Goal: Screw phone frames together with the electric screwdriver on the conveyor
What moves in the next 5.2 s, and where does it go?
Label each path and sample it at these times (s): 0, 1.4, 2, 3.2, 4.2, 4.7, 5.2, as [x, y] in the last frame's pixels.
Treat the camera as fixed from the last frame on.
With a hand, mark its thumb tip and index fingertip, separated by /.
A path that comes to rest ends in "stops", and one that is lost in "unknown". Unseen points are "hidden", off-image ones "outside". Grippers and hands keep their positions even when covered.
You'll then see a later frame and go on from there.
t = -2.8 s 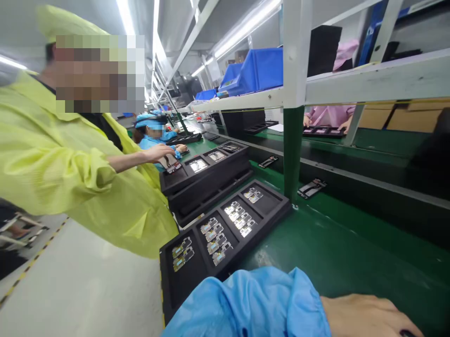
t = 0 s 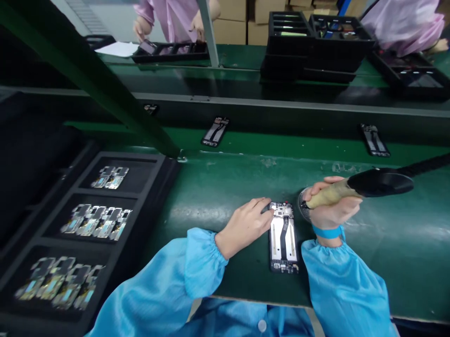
electric screwdriver with taped grip: [345, 189] [380, 202] [381, 203] [385, 201] [339, 190] [333, 191] [334, 194]
phone frame with circuit board: [283, 238] [285, 235] [284, 235] [283, 248] [274, 238] stops
phone frame with black ribbon cable: [216, 131] [216, 131] [216, 131] [216, 131] [245, 131] [217, 170] [216, 173]
left hand: [271, 218]/[270, 215] [287, 217]/[278, 218] [287, 221]/[281, 210] [298, 218]/[299, 205] [250, 144]/[252, 134] [226, 185]/[228, 171] [278, 223]/[280, 205]
right hand: [365, 200]/[328, 182] [430, 233]/[362, 185] [433, 227]/[364, 184] [411, 216]/[354, 185] [371, 187]/[329, 173] [384, 201]/[320, 177] [391, 208]/[322, 180]

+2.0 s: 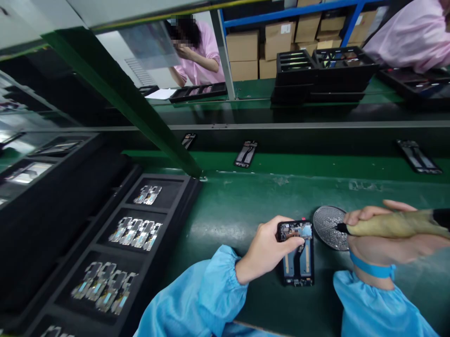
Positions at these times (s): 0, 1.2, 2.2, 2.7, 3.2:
electric screwdriver with taped grip: [404, 224] [405, 222] [351, 209] [346, 210] [347, 213]
phone frame with circuit board: [297, 253] [298, 268] [288, 257] stops
phone frame with black ribbon cable: [246, 154] [246, 154] [259, 152] [234, 188] [232, 191]
left hand: [302, 241]/[296, 228] [315, 238]/[315, 225] [263, 163]/[265, 154] [241, 202]/[244, 189] [294, 243]/[295, 223]
right hand: outside/[383, 203] [435, 239]/[370, 203] [382, 206]/[340, 192] [398, 222]/[332, 196] [406, 229]/[334, 199]

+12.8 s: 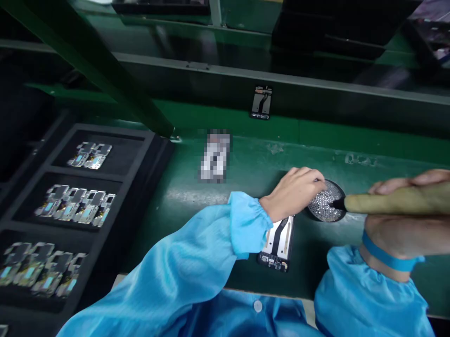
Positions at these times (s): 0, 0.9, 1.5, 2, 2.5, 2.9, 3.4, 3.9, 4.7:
electric screwdriver with taped grip: [408, 201] [392, 187] [377, 176] [382, 197] [357, 190] [366, 193] [387, 189] [380, 206] [329, 200]
phone frame with black ribbon cable: [262, 102] [272, 100] [259, 149] [247, 164] stops
left hand: [318, 190]/[323, 192] [275, 117]/[278, 104] [264, 173]/[272, 159] [279, 213]/[282, 207] [277, 213]/[282, 207] [274, 212]/[281, 207] [281, 214]/[285, 208] [273, 216]/[275, 211] [276, 216]/[275, 212]
right hand: outside [433, 199]/[370, 172] [381, 187]/[363, 166] [404, 209]/[370, 178] [365, 199]/[343, 174] [385, 209]/[355, 177] [399, 198]/[365, 178] [415, 224]/[373, 187] [341, 212]/[310, 186]

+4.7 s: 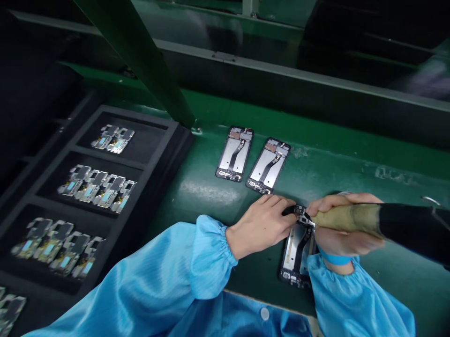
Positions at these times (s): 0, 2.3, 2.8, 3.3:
electric screwdriver with taped grip: [373, 220] hidden hidden [410, 227]
phone frame with circuit board: [297, 249] [303, 250] [332, 131] [357, 109]
left hand: [294, 225]/[293, 219] [314, 289]/[301, 263] [321, 159]/[325, 147] [279, 203]/[276, 194]

